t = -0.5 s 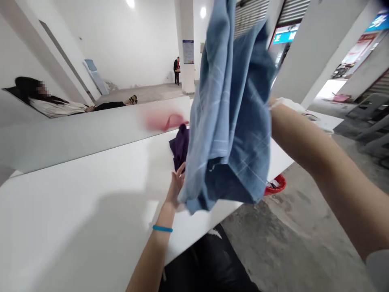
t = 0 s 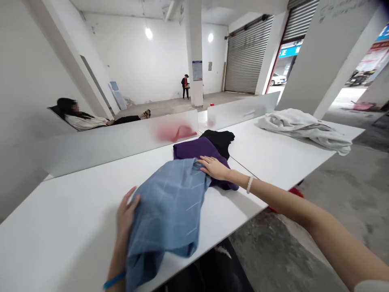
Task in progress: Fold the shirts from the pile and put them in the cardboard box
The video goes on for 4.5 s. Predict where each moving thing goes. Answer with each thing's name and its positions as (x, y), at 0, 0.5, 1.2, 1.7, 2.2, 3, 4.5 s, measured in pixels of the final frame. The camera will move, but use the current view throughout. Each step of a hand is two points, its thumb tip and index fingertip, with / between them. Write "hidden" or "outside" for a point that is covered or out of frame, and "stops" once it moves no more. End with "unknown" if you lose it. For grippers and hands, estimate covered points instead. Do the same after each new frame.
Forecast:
blue checked shirt: (167, 211) (155, 216) (138, 223) (161, 216) (164, 221) (170, 231) (169, 253)
purple garment: (204, 154) (199, 162) (250, 153) (252, 156) stops
black garment: (220, 140) (220, 140) (269, 138) (277, 141) stops
right hand: (202, 169)/(198, 162) (193, 169)/(194, 157) (241, 156)/(241, 150) outside unknown

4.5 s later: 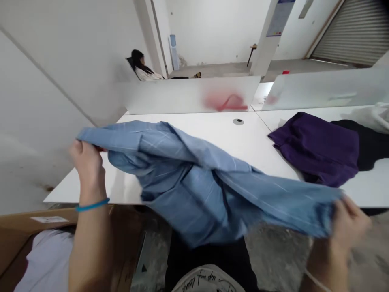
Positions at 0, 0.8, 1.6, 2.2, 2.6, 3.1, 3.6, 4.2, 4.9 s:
blue checked shirt: (201, 187) (208, 212) (208, 175) (209, 182) (209, 177) (199, 170) (201, 168) (201, 172) (193, 169)
left hand: (94, 137)/(100, 146) (195, 139)/(201, 137) (158, 134)/(160, 133) (188, 197)/(184, 182) (188, 174)/(189, 162) (182, 143)/(182, 139) (185, 143)/(187, 143) (189, 148)/(190, 148) (163, 135)/(164, 136)

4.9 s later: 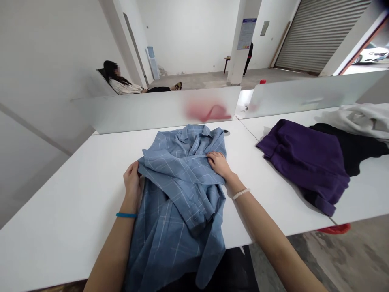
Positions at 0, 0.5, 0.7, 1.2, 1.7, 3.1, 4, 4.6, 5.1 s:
blue checked shirt: (181, 199) (181, 201) (180, 202) (180, 199) (181, 194) (191, 200) (191, 201) (194, 195) (193, 190)
left hand: (138, 162)/(141, 162) (152, 164)/(152, 154) (158, 168)/(158, 157) (155, 167)/(150, 158) (196, 215)/(197, 202) (122, 275)/(126, 277) (105, 276)/(106, 271) (184, 156)/(188, 156) (189, 142)/(189, 141)
right hand: (209, 159)/(204, 156) (195, 161)/(189, 158) (177, 176)/(180, 168) (336, 177)/(351, 171) (242, 249)/(237, 256) (251, 248)/(259, 220) (293, 251)/(286, 230) (207, 242)/(198, 229) (198, 234)/(194, 212)

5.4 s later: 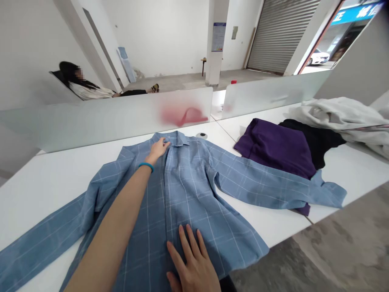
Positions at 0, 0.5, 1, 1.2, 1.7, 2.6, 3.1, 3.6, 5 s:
left hand: (168, 141)/(167, 139) (170, 146)/(171, 149) (161, 148)/(161, 142) (183, 148)/(186, 146) (197, 162)/(198, 155) (226, 239)/(230, 220) (242, 261)/(241, 236) (243, 263)/(241, 237) (243, 268)/(243, 241)
right hand: (168, 273)/(167, 242) (172, 268)/(166, 245) (288, 268)/(289, 267) (273, 258)/(270, 246) outside (327, 189)/(323, 171) (323, 197)/(312, 184) (346, 207)/(334, 208) unknown

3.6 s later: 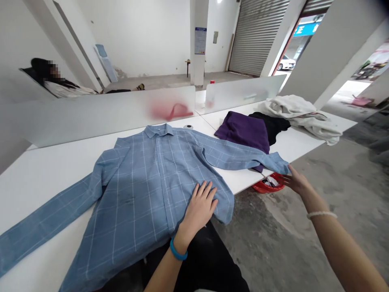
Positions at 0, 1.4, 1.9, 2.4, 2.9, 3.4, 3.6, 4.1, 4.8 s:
blue checked shirt: (158, 187) hidden hidden (164, 189) (162, 187) (167, 190) stops
left hand: (218, 200)/(218, 188) (217, 203)/(219, 190) (218, 203)/(219, 190) (202, 204)/(209, 192) (110, 230)/(108, 221) outside outside (14, 218)/(6, 217) (114, 192)/(121, 192)

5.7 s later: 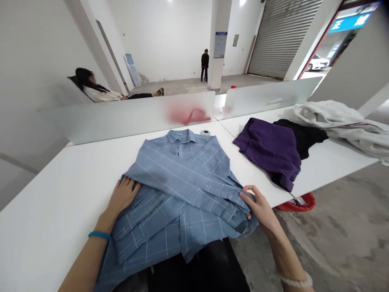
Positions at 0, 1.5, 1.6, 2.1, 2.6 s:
left hand: (138, 184)/(137, 177) (162, 163)/(154, 156) (160, 161)/(152, 155) (154, 172)/(152, 165) (102, 275)/(99, 258)
right hand: (239, 194)/(244, 191) (191, 178)/(188, 167) (189, 175)/(186, 164) (188, 174)/(185, 164) (196, 175)/(190, 170)

